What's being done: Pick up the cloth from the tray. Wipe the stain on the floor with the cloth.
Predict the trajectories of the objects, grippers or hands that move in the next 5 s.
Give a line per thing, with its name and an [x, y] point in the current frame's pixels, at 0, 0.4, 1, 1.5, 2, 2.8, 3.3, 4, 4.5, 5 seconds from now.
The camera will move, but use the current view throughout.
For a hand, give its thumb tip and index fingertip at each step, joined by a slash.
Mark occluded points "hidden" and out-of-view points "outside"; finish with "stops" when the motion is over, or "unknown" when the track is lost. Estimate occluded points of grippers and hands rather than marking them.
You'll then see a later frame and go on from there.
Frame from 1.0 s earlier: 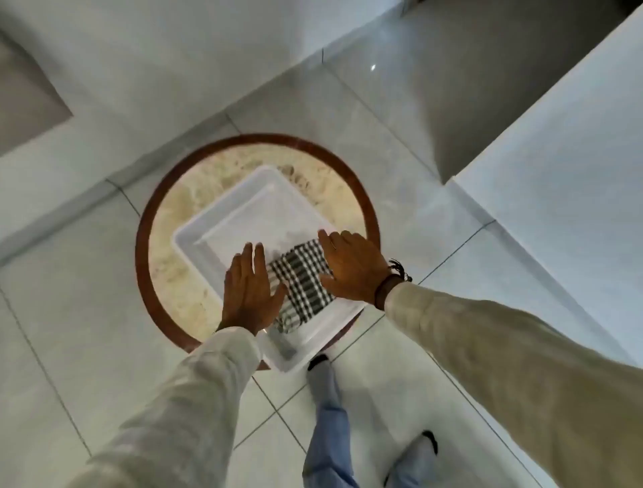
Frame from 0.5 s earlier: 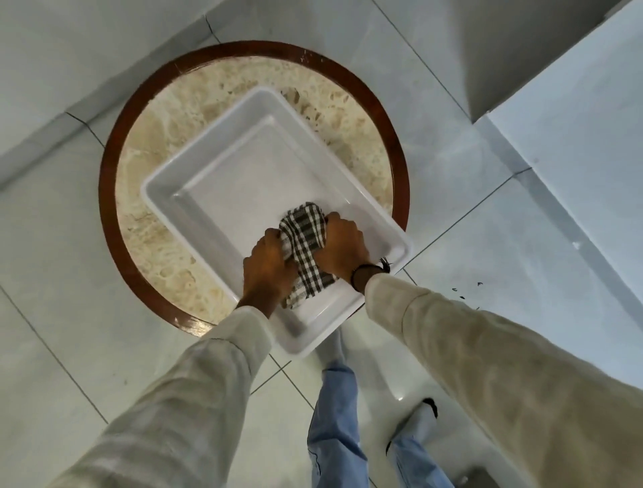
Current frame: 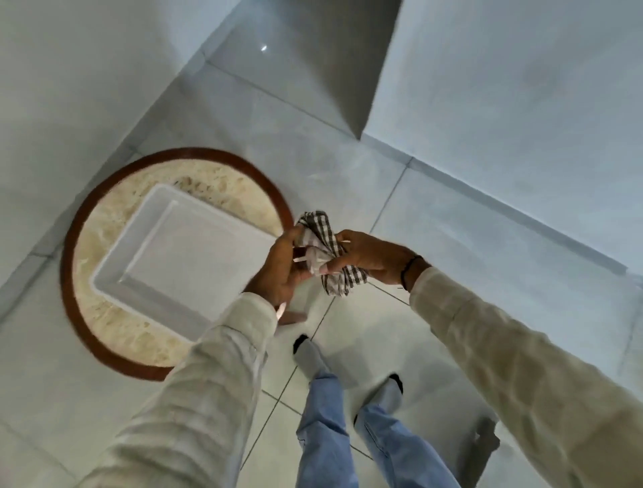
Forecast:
black and white checkered cloth: [325, 252] [445, 290] [427, 290] [436, 286] [419, 289] [418, 273] [425, 278] [407, 284] [418, 291] [409, 298]
left hand: [306, 231]/[322, 239] [407, 268]/[414, 266] [386, 273]/[387, 259] stops
right hand: [325, 276]/[323, 255] [446, 289]/[442, 290] [427, 289]/[432, 291] [427, 285]/[438, 276] [409, 293]/[417, 280] [409, 279]/[414, 266] [415, 283]/[422, 270] [399, 292]/[402, 277] [408, 297]/[416, 282] [397, 304]/[405, 289]

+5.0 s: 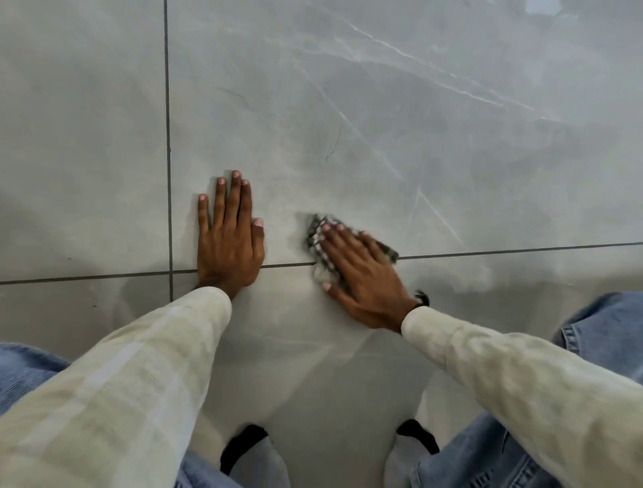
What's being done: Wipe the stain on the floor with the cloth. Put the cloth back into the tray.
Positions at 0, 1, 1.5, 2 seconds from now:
black and white checkered cloth: [342, 248] [341, 220] hidden hidden
left hand: [254, 219]/[239, 179] [257, 224]/[245, 191] unknown
right hand: [324, 277]/[321, 232] [332, 209]/[327, 205] unknown

